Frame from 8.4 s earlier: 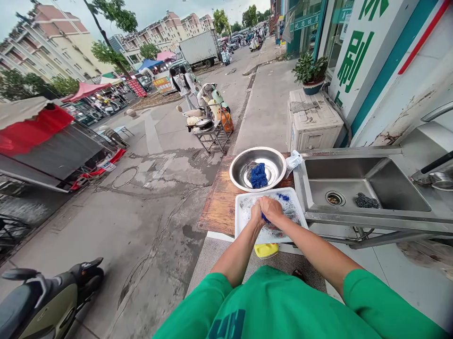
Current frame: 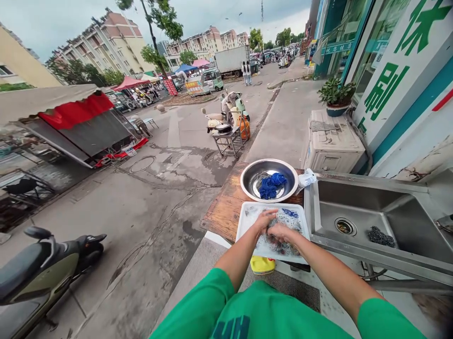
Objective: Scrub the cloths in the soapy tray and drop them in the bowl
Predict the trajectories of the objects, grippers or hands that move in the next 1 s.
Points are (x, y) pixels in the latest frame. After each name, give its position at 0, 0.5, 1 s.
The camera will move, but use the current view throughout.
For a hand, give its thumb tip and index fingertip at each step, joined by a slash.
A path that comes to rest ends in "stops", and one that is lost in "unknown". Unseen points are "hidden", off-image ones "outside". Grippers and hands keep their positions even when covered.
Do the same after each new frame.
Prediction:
gray cloth: (273, 229) (273, 234) (270, 176)
left hand: (277, 215)/(278, 211) (275, 209)/(276, 213) (260, 203)/(264, 207)

